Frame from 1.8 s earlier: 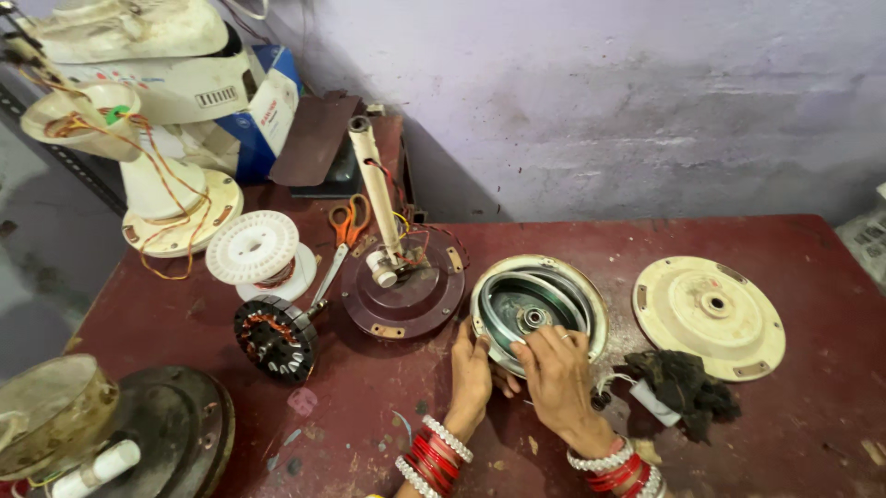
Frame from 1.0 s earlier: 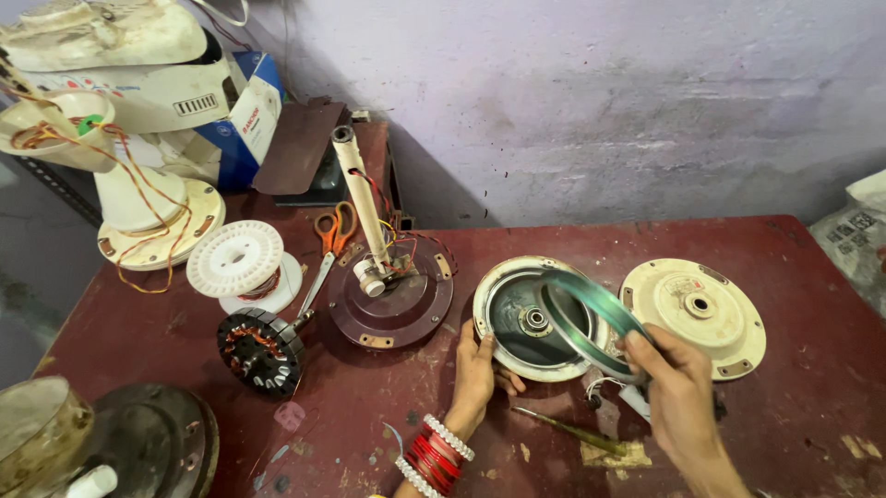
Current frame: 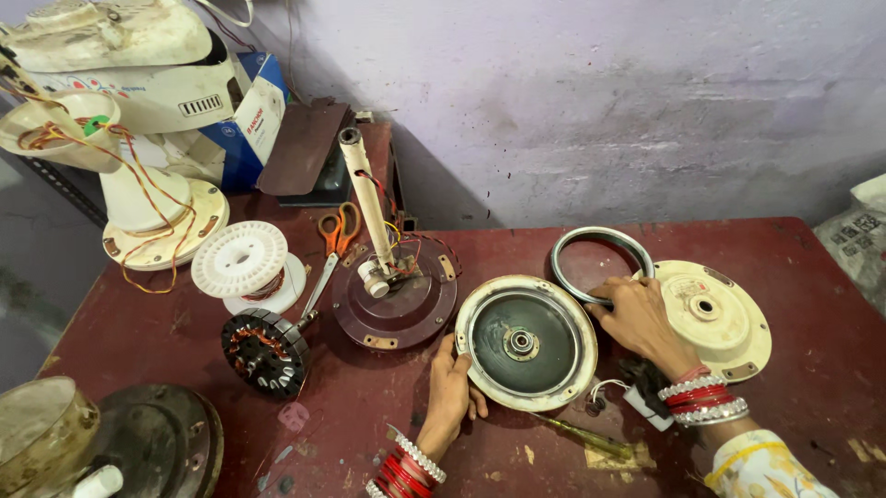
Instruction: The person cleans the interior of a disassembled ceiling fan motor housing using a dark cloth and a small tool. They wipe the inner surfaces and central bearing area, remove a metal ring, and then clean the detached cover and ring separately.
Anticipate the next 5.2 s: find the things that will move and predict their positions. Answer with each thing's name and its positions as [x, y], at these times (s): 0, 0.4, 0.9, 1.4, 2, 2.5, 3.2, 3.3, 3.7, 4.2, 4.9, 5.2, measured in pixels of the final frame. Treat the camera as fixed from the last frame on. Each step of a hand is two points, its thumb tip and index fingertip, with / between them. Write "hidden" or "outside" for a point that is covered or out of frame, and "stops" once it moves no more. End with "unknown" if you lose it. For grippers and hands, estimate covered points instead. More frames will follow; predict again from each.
dark cleaning cloth: [647, 383] [647, 383] [667, 371] [491, 307] [490, 326] [485, 307] [480, 313] [471, 329] [479, 360] [539, 407] [561, 377] [537, 327]
left hand: [464, 351]/[473, 337] [465, 352]/[472, 336] [473, 347]/[476, 332] [463, 340]/[468, 316] [464, 340]/[467, 315] [470, 345]/[464, 314] [468, 344]/[467, 316] [463, 335]/[471, 317] [456, 328]/[476, 322] [463, 334]/[472, 320] [465, 341]/[472, 334] [492, 361]/[493, 380]
right hand: [592, 305]/[594, 294] [626, 334]/[628, 325] [670, 353]/[666, 340] [487, 318]/[495, 293] [485, 317]/[482, 307] [494, 300]/[481, 289] [504, 312]/[481, 295] [495, 327]/[470, 313] [492, 359]/[482, 348] [561, 397]/[528, 391] [585, 365]/[565, 360] [565, 328]/[540, 304]

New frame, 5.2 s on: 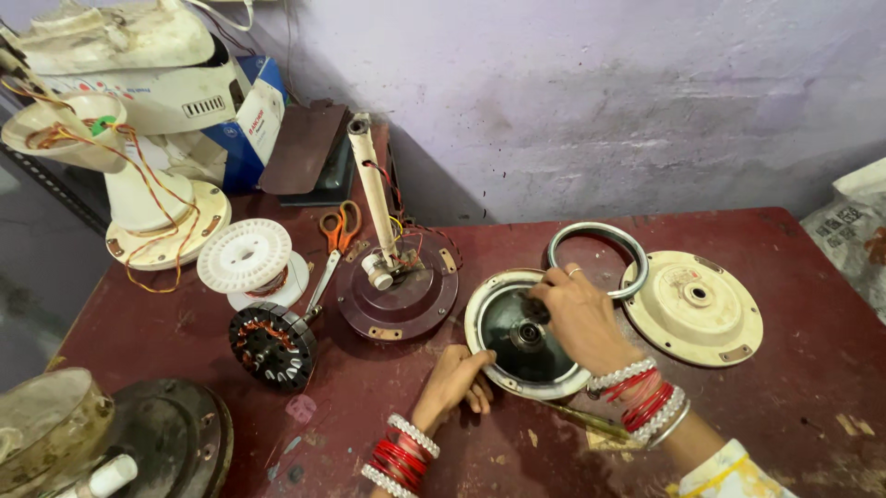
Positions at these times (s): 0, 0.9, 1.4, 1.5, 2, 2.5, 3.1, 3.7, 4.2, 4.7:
dark cleaning cloth: [534, 310] [469, 343] [482, 320] [488, 342] [520, 356] [468, 343] [468, 340] [513, 316] [511, 371] [519, 331]
left hand: [490, 353]/[492, 372] [474, 358]/[469, 309] [488, 355]/[478, 333] [474, 338]/[486, 349] [474, 351]/[474, 316] [491, 368]/[478, 321] [490, 365]/[479, 318] [477, 349]/[467, 309] [469, 338]/[470, 315] [515, 369]/[495, 316]
right hand: [560, 316]/[535, 294] [487, 342]/[467, 332] [505, 316]/[480, 298] [502, 338]/[483, 328] [516, 341]/[499, 331] [474, 339]/[468, 328] [474, 332]/[465, 321] [523, 314]/[517, 296] [535, 362]/[506, 361] [530, 333]/[519, 306]

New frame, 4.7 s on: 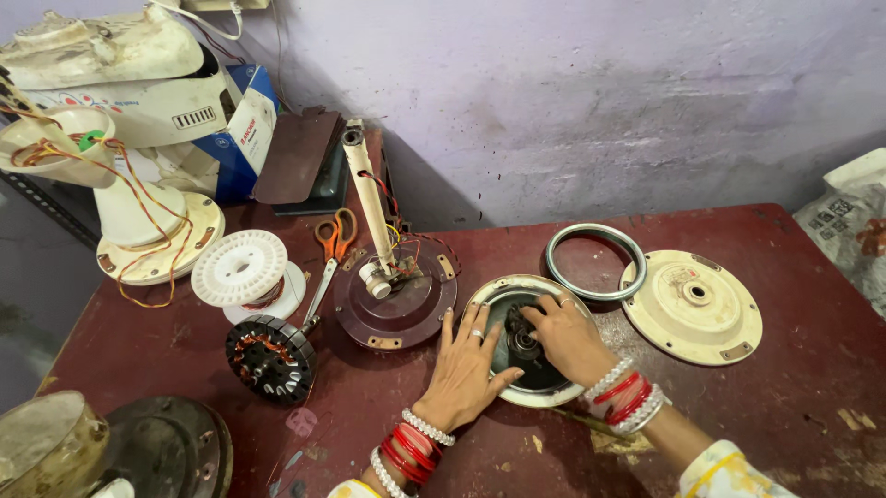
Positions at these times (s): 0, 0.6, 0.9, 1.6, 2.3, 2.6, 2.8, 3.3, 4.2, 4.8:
cream fan motor housing with dark green interior: [530, 340] [528, 338] [530, 338] [505, 324] [496, 322] [496, 323] [497, 321] [511, 328] [498, 316] [505, 327]
dark cleaning cloth: [522, 332] [523, 363] [606, 317] [661, 374] [519, 326] [533, 287] [529, 313] [571, 289] [519, 338] [557, 314]
left hand: [520, 371]/[498, 318] [530, 408]/[493, 308] [509, 408]/[508, 345] [458, 315]/[476, 312] [457, 302]/[477, 306] [462, 298]/[471, 315] [450, 297]/[466, 325] [466, 311]/[472, 342] [432, 292]/[481, 294] [453, 314]/[482, 301]
right hand: [533, 334]/[522, 307] [537, 365]/[530, 347] [621, 309]/[621, 289] [685, 368]/[692, 349] [520, 345]/[516, 317] [539, 298]/[538, 272] [527, 325]/[524, 298] [557, 278]/[556, 271] [496, 388]/[486, 375] [556, 292]/[550, 280]

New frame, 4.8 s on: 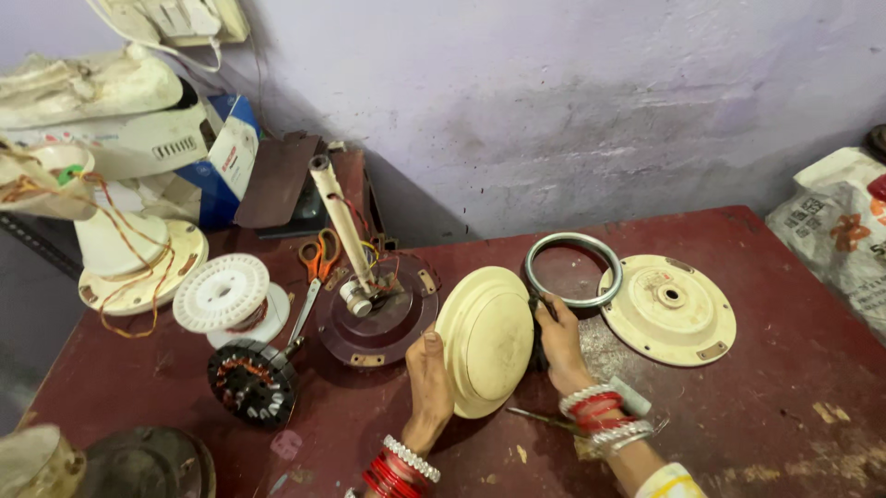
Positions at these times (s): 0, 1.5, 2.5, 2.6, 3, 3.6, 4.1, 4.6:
cream fan motor housing with dark green interior: [485, 340] [469, 330] [549, 361] [566, 365] [689, 308] [722, 308] stops
green and silver metal ring: [573, 270] [573, 270] [573, 270] [573, 270] [573, 270] [573, 270] [570, 268] [539, 309]
dark cleaning cloth: [540, 325] [483, 353] [643, 390] [657, 406] [715, 383] [738, 400] hidden hidden
left hand: [430, 330]/[461, 316] [414, 315]/[436, 336] [560, 423]/[539, 412] [564, 422]/[555, 419] [552, 357]/[562, 299] [525, 387]/[519, 342] [512, 395]/[506, 355] [496, 374]/[485, 350]
right hand: [538, 303]/[531, 292] [462, 368]/[453, 336] [621, 321]/[587, 320] [610, 344]/[594, 336] [745, 341]/[743, 329] [784, 349]/[819, 364] [568, 312]/[567, 282] [548, 352]/[538, 338]

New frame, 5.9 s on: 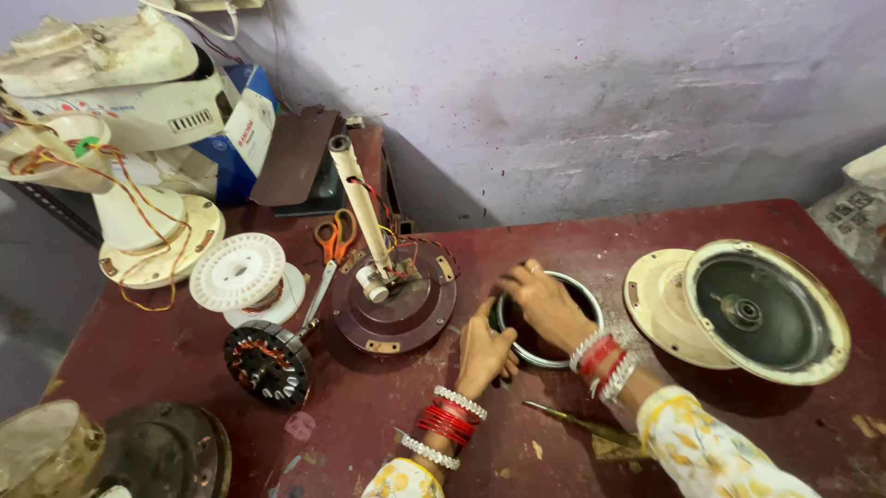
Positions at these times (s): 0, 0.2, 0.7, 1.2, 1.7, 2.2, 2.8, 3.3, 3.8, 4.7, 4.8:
green and silver metal ring: [550, 320] [544, 319] [540, 313] [544, 319] [546, 321] [545, 311] [533, 331] [536, 338] [526, 336] [532, 317] [535, 319]
dark cleaning cloth: [509, 293] [551, 273] [563, 343] [557, 367] [634, 343] [632, 298] [549, 290] [559, 287] [538, 279] [528, 366] [536, 353]
left hand: [510, 331]/[493, 296] [504, 329]/[491, 298] [496, 317]/[485, 305] [499, 323]/[490, 311] [562, 385]/[559, 350] [540, 303]/[540, 300] [535, 336]/[536, 329] [519, 364]/[521, 350] [533, 371]/[528, 346] [527, 318]/[508, 328] [529, 317]/[506, 321]
right hand: [529, 301]/[505, 281] [546, 283]/[548, 269] [569, 323]/[577, 313] [556, 379]/[543, 358] [629, 337]/[634, 307] [638, 290]/[647, 270] [570, 284]/[553, 276] [574, 274]/[558, 276] [550, 274]/[540, 268] [527, 377]/[513, 350] [552, 361]/[532, 339]

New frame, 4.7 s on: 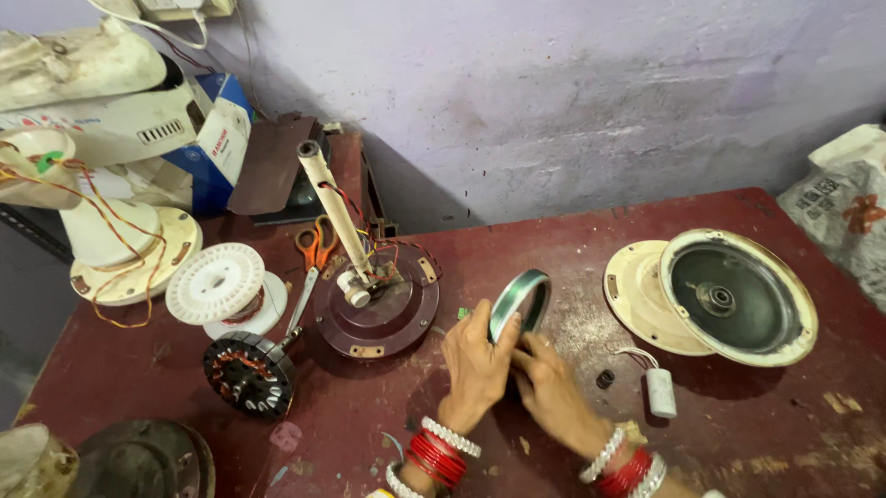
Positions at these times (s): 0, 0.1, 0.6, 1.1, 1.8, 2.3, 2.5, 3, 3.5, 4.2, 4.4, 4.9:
green and silver metal ring: [519, 313] [521, 314] [497, 329] [473, 323] [504, 303] [504, 296] [502, 297] [504, 297] [500, 296] [497, 295] [504, 294] [504, 295]
dark cleaning cloth: [519, 362] [527, 349] [573, 345] [623, 340] stops
small green sandpaper strip: [464, 314] [464, 314] [464, 314] [505, 314] [502, 320] [501, 325] [498, 319] [501, 326] [495, 326] [492, 319] [472, 339] [479, 329]
left hand: [514, 315]/[496, 326] [516, 313]/[495, 318] [493, 320]/[487, 330] [471, 314]/[460, 335] [484, 306]/[478, 319] [484, 295]/[485, 321] [478, 295]/[482, 319] [486, 299]/[487, 318] [476, 295]/[479, 320] [467, 294]/[475, 316] [475, 295]/[476, 320] [476, 296]/[479, 320]
right hand: [518, 373]/[503, 348] [542, 357]/[522, 336] [573, 307]/[575, 285] [518, 321]/[510, 308] [562, 331]/[548, 317] [520, 319]/[510, 305] [518, 316]/[512, 302] [513, 337]/[511, 306] [537, 351]/[513, 313] [534, 342]/[510, 311] [491, 342]/[473, 312] [514, 351]/[493, 325]

